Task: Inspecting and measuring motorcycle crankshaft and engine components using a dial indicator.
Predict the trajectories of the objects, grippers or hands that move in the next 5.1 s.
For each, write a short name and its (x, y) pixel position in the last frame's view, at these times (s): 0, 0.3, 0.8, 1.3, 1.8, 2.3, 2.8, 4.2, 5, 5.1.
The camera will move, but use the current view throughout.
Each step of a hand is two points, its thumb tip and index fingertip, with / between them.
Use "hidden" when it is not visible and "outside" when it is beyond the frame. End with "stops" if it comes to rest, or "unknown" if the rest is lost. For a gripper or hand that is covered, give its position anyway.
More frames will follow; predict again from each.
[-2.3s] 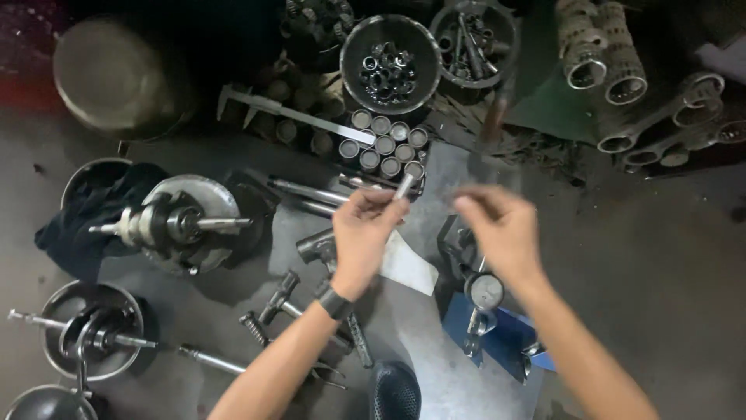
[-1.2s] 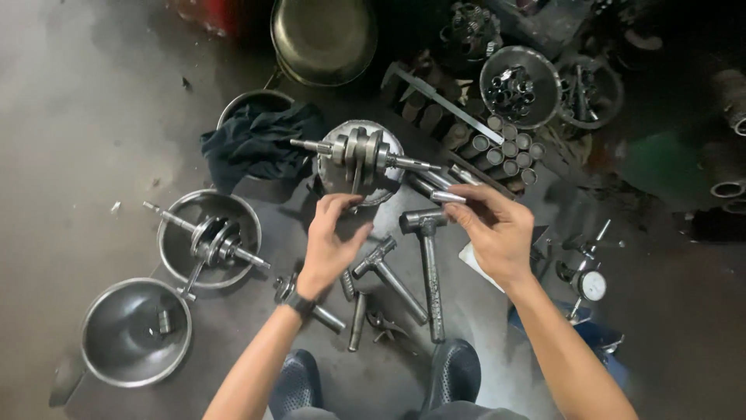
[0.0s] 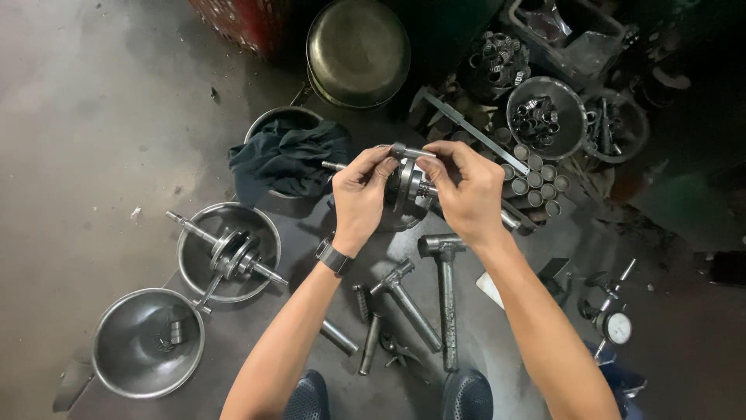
steel piston pin: (417, 154) (416, 155) (408, 154) (397, 167) (400, 167) (397, 141) (408, 164) stops
crankshaft with connecting rod: (406, 186) (405, 185) (408, 187) (391, 199) (390, 199) (391, 196) (392, 199) stops
left hand: (393, 162)/(395, 150) (392, 163)/(393, 149) (392, 169)/(390, 147) (401, 179)/(397, 154) (390, 179)/(393, 151) (386, 180)/(394, 150) (387, 180)/(394, 153) stops
right hand: (421, 159)/(428, 150) (419, 165)/(425, 151) (414, 164)/(426, 151) (390, 196)/(406, 133) (391, 189)/(403, 127) (397, 155)/(408, 127) (379, 176)/(392, 153) (403, 174)/(395, 140) stops

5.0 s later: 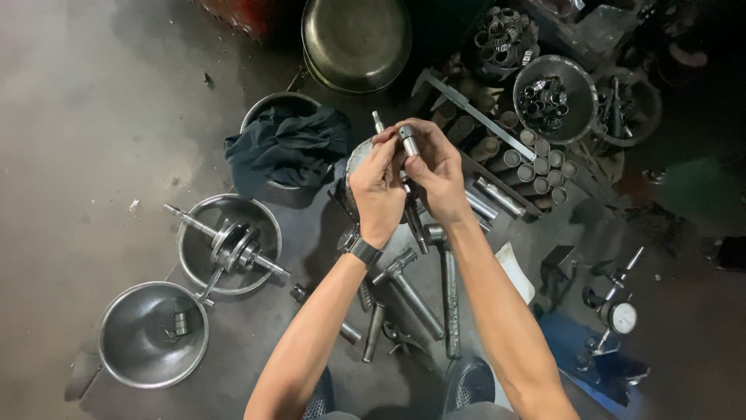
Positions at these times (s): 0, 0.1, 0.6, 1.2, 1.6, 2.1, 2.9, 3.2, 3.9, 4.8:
steel piston pin: (409, 142) (408, 142) (407, 144) (404, 139) (397, 133) (410, 266) (406, 303) (407, 277) (411, 294) (415, 293)
crankshaft with connecting rod: (401, 183) (401, 185) (401, 187) (403, 190) (403, 177) (399, 294) (388, 306) (389, 302) (392, 299) (401, 299)
left hand: (395, 158)/(398, 134) (394, 161)/(397, 135) (390, 164)/(393, 136) (392, 158)/(391, 137) (389, 153)/(396, 140) (402, 282)/(405, 263) (396, 299)/(398, 279) (398, 301)/(407, 280) (398, 296)/(405, 279) (405, 307)/(410, 285)
right hand: (408, 163)/(402, 129) (407, 158)/(402, 126) (404, 164)/(396, 130) (402, 155)/(414, 141) (395, 161)/(403, 146) (405, 290)/(418, 227) (399, 352)/(396, 279) (404, 304)/(405, 247) (400, 321)/(396, 272) (403, 321)/(401, 277)

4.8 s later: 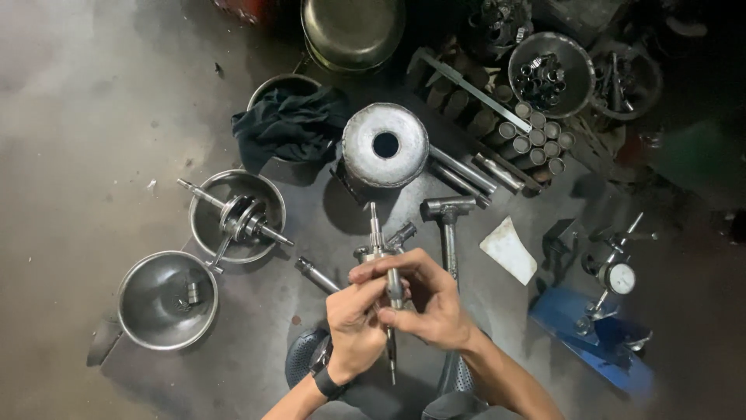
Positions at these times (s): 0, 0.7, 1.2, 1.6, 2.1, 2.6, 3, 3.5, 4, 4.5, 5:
steel piston pin: (395, 287) (392, 295) (396, 297) (394, 298) (389, 270) (389, 286) (389, 289) (379, 276) (190, 307) (137, 308) (142, 351)
crankshaft with connecting rod: (384, 292) (382, 298) (373, 292) (380, 297) (373, 288) (375, 291) (381, 290) (379, 286) (203, 302) (172, 297) (192, 289)
left hand: (391, 300)/(396, 277) (383, 293)/(388, 278) (385, 293)/(392, 282) (384, 293)/(395, 278) (384, 290)/(390, 269) (379, 282)/(383, 272) (395, 293)/(395, 270) (379, 284)/(378, 260) (194, 323)/(190, 296) (146, 311)/(141, 296) (161, 335)/(156, 328)
right hand: (382, 315)/(381, 270) (381, 321)/(377, 272) (395, 325)/(380, 268) (403, 303)/(402, 243) (385, 299)/(386, 232) (382, 313)/(377, 264) (379, 318)/(373, 267) (366, 304)/(361, 249) (246, 289)/(235, 281) (260, 313)/(263, 303) (275, 274)/(262, 267)

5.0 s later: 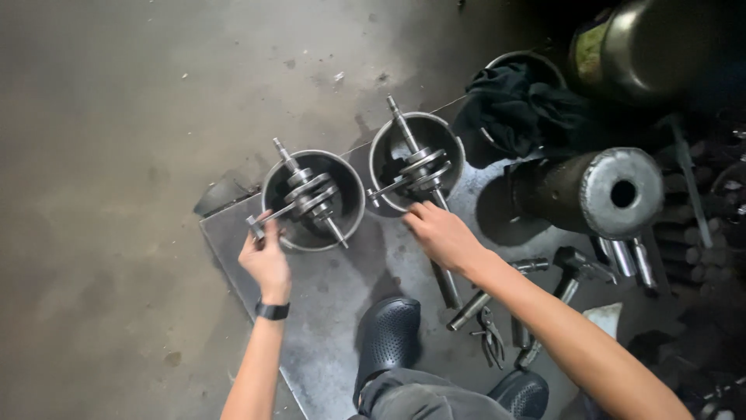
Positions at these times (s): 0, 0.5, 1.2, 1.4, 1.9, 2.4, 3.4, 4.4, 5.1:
steel piston pin: (255, 228) (249, 249) (258, 255) (258, 255) (258, 255) (258, 255) (258, 255) hidden hidden
crankshaft with connecting rod: (310, 196) (300, 212) (307, 216) (307, 216) (307, 216) (307, 216) (307, 216) hidden hidden
crankshaft with connecting rod: (424, 170) (422, 181) (431, 177) (426, 180) (429, 178) (424, 181) (428, 175) (388, 173) (388, 173)
steel piston pin: (373, 198) (372, 210) (414, 195) (414, 194) (414, 190) (412, 192) (395, 202) hidden hidden
dial indicator on stand: (717, 411) (717, 411) (717, 411) (717, 411) (717, 411) (717, 411) (717, 411) (717, 411) (593, 395)
left hand: (276, 223)/(273, 213) (264, 251)/(266, 254) (418, 206)/(401, 171) (419, 207)/(399, 169) (417, 203)/(405, 174) (417, 203)/(403, 177) (366, 268)/(356, 246) (500, 320)/(507, 304) (554, 339)/(603, 336)
right hand: (416, 237)/(408, 223) (382, 209)/(377, 202) (421, 190)/(417, 175) (422, 190)/(418, 175) (422, 192)/(422, 175) (422, 193)/(418, 176) (398, 203)/(394, 189) (604, 265)/(615, 240) outside

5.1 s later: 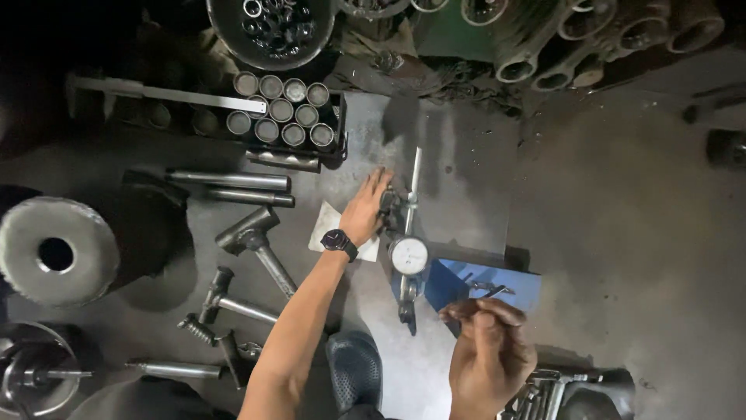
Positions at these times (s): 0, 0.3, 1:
dial indicator on stand: (409, 254) (395, 197) (399, 188)
left hand: (377, 217)/(390, 171) (372, 176)/(375, 126) (373, 162)/(374, 173)
right hand: (487, 318)/(485, 305) (466, 310)/(465, 301) (432, 311)/(427, 300)

